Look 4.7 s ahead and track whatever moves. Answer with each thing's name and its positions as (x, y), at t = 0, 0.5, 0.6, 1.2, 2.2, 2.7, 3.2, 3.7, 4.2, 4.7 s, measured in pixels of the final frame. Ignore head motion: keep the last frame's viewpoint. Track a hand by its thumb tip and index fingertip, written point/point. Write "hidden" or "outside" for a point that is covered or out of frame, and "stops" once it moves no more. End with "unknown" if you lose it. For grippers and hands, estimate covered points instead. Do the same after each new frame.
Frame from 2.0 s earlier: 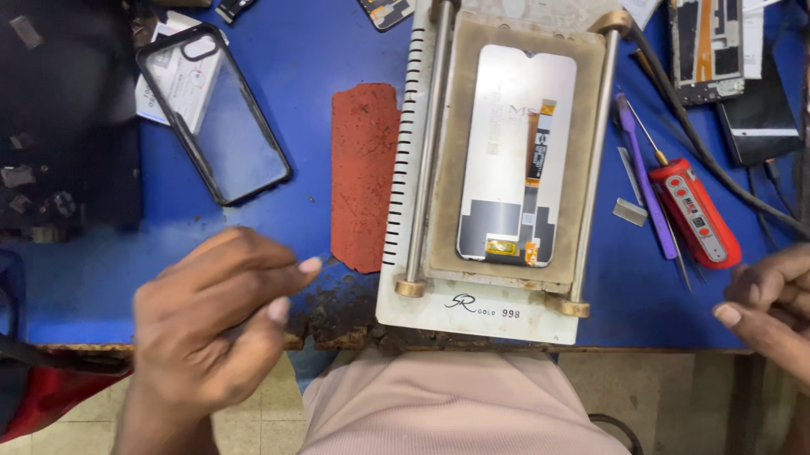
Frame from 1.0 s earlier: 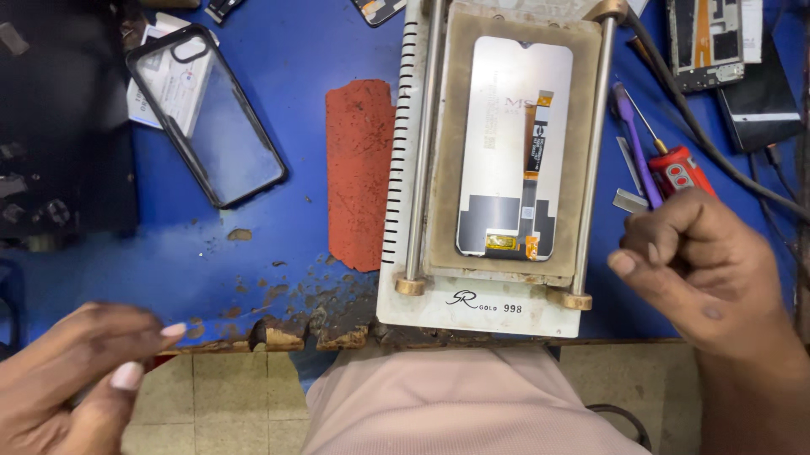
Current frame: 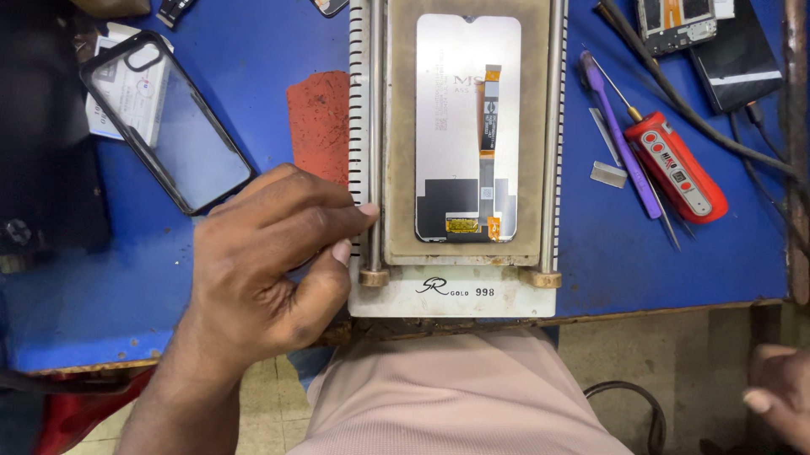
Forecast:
left hand: (331, 247)/(361, 213) (257, 289)/(282, 246) (228, 309)/(251, 266) (81, 414)/(111, 380) (206, 286)/(239, 254) (260, 277)/(297, 238) (234, 33)/outside outside outside outside
right hand: (731, 373)/(761, 380) (727, 312)/(749, 316) (719, 297)/(742, 302) (583, 229)/(620, 227) (695, 344)/(735, 344) (748, 306)/(763, 301) (799, 131)/(792, 119) (706, 217)/(701, 195) (672, 263)/(662, 241) (673, 264)/(666, 244)

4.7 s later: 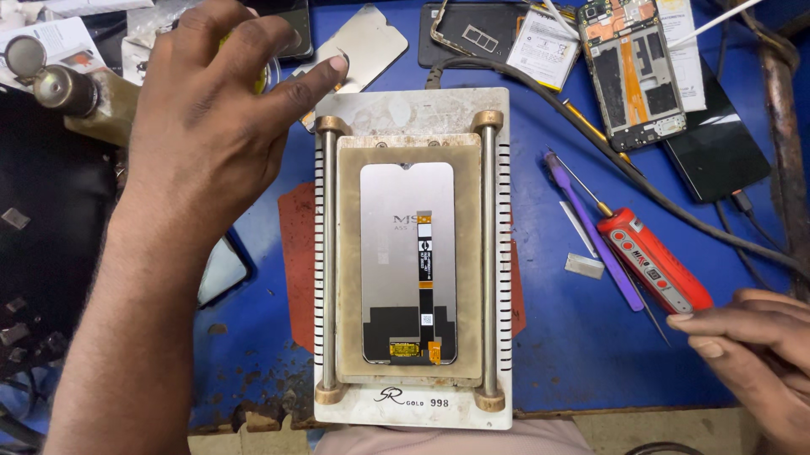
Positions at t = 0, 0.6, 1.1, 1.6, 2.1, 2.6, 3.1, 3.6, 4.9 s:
yellow spool of cutting wire: (256, 73) (261, 73) (272, 76) (271, 93) (213, 90) (274, 131) (214, 154) (169, 190) (263, 251)
left hand: (291, 93)/(330, 78) (298, 92)/(329, 77) (320, 103)/(338, 82) (315, 114)/(344, 93) (245, 98)/(283, 93) (329, 152)/(357, 127) (264, 167)/(296, 137) (191, 187)/(229, 157) (288, 264)/(293, 220)
right hand: (689, 341)/(678, 317) (678, 348)/(666, 326) (647, 366)/(629, 341) (635, 403)/(615, 374) (617, 379)/(589, 351) (651, 439)/(619, 413) (674, 384)/(632, 358) (632, 322)/(604, 297) (793, 276)/(785, 265)

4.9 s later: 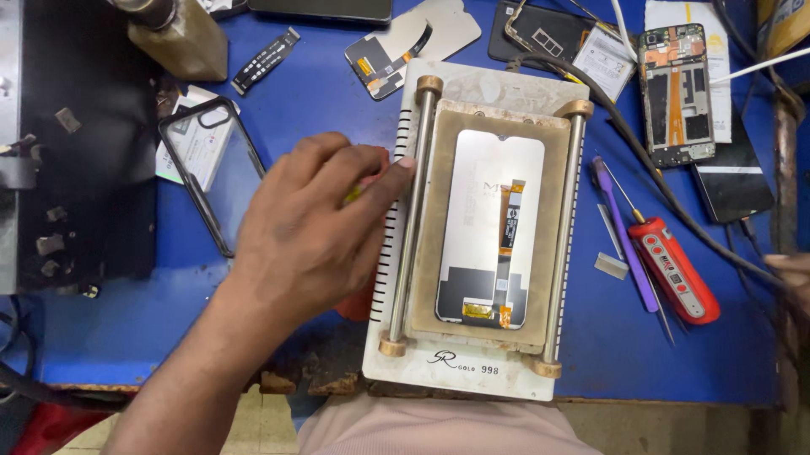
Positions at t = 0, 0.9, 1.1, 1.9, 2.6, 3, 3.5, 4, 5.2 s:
yellow spool of cutting wire: (353, 193) hidden hidden hidden (279, 292) hidden hidden hidden hidden
left hand: (370, 212)/(395, 166) (164, 334)/(192, 303) (266, 268)/(292, 246) (173, 386)/(202, 360) (311, 266)/(333, 246) (356, 273)/(368, 247) outside/(184, 453) (268, 308)/(294, 287) outside/(174, 450)
right hand: (748, 298)/(742, 287) (607, 207)/(603, 191) (705, 293)/(699, 273) (633, 228)/(636, 211) (751, 396)/(734, 370) (765, 400)/(742, 384) (584, 230)/(589, 214) (708, 401)/(698, 361) (571, 255)/(578, 237)

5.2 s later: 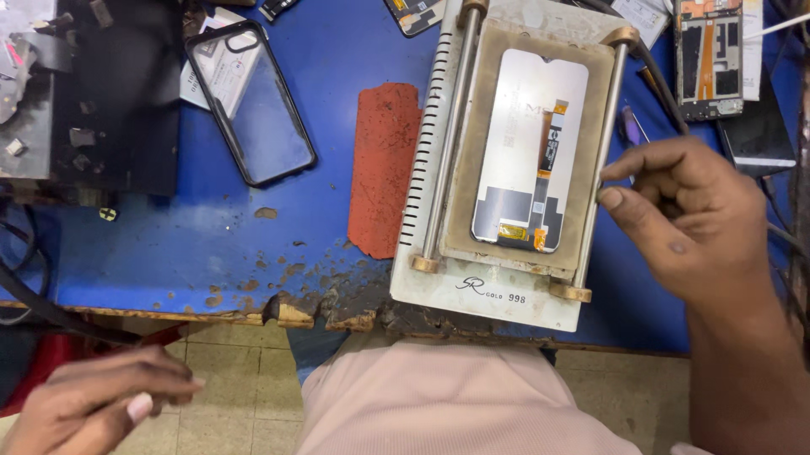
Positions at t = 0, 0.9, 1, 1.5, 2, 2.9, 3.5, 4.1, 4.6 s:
yellow spool of cutting wire: hidden (365, 212) (323, 232) hidden hidden hidden hidden hidden hidden
left hand: (149, 399)/(180, 385) (384, 213)/(403, 189) (336, 241)/(360, 211) (129, 410)/(179, 390) (294, 252)/(332, 234) (159, 399)/(195, 385) (207, 278)/(245, 261) (342, 239)/(372, 229) (81, 345)/(138, 332)
right hand: (606, 189)/(615, 170) (749, 428)/(719, 407) (755, 379)/(733, 363) (613, 211)/(620, 193) (731, 397)/(715, 360) (661, 238)/(649, 225) (706, 346)/(686, 334) (747, 413)/(736, 407) (647, 242)/(638, 234)

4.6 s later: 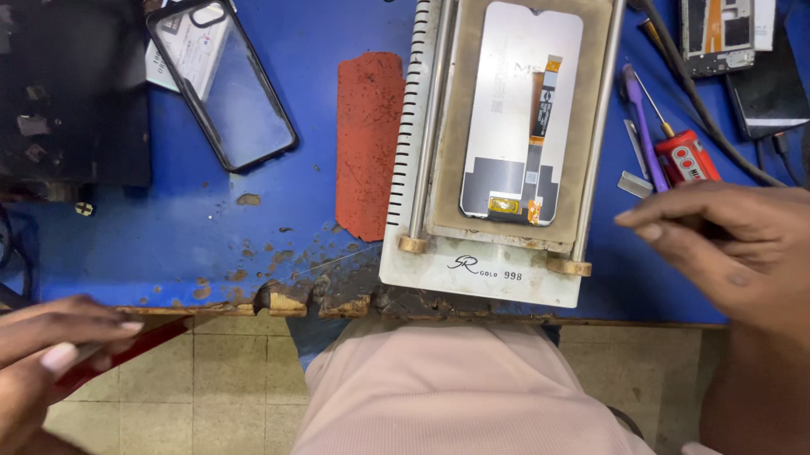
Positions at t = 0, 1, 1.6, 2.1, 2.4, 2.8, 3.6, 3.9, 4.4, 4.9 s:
yellow spool of cutting wire: hidden hidden (276, 49) hidden hidden hidden outside outside hidden hidden
left hand: (71, 344)/(130, 328) (273, 238)/(312, 205) (333, 31)/(354, 14) outside outside outside outside outside (229, 161)/(257, 136) (380, 201)/(383, 176)
right hand: (653, 222)/(644, 214) (773, 303)/(760, 297) outside/(807, 190) (777, 196)/(776, 198) (733, 234)/(746, 221) (722, 229)/(740, 215) (671, 273)/(673, 255) (670, 249)/(673, 233) (628, 192)/(634, 180) (737, 266)/(737, 255)

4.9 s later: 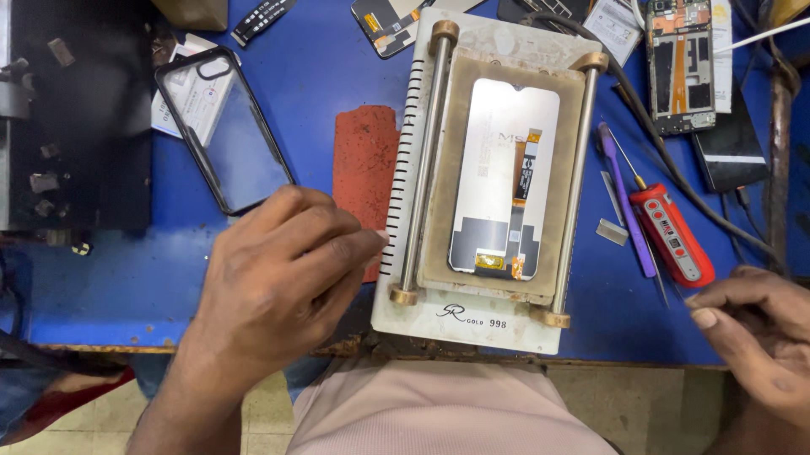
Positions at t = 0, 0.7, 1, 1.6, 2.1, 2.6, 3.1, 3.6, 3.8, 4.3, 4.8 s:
phone LCD panel with flex cable: (504, 179) (504, 179) (532, 182) (560, 182) (560, 182) (560, 177) (561, 177) (581, 175) (612, 185) (771, 159) outside
yellow spool of cutting wire: hidden hidden (290, 232) (437, 251) (431, 243) (417, 240) (414, 241) (415, 242) (413, 238) hidden hidden
left hand: (369, 256)/(373, 236) (338, 248)/(342, 230) (365, 266)/(374, 239) (478, 306)/(506, 278) (478, 302)/(498, 270) (467, 293)/(481, 266) (461, 293)/(475, 265) (457, 289)/(470, 261) (457, 287)/(475, 257) (457, 258)/(481, 239) unknown
right hand: (700, 309)/(699, 299) (705, 228)/(718, 232) (741, 231)/(741, 239) (764, 183)/(760, 195) (590, 276)/(645, 201) (566, 272)/(620, 185) (578, 279)/(621, 179) (616, 261)/(663, 152) (680, 260)/(727, 141) outside/(719, 206) outside/(787, 220)

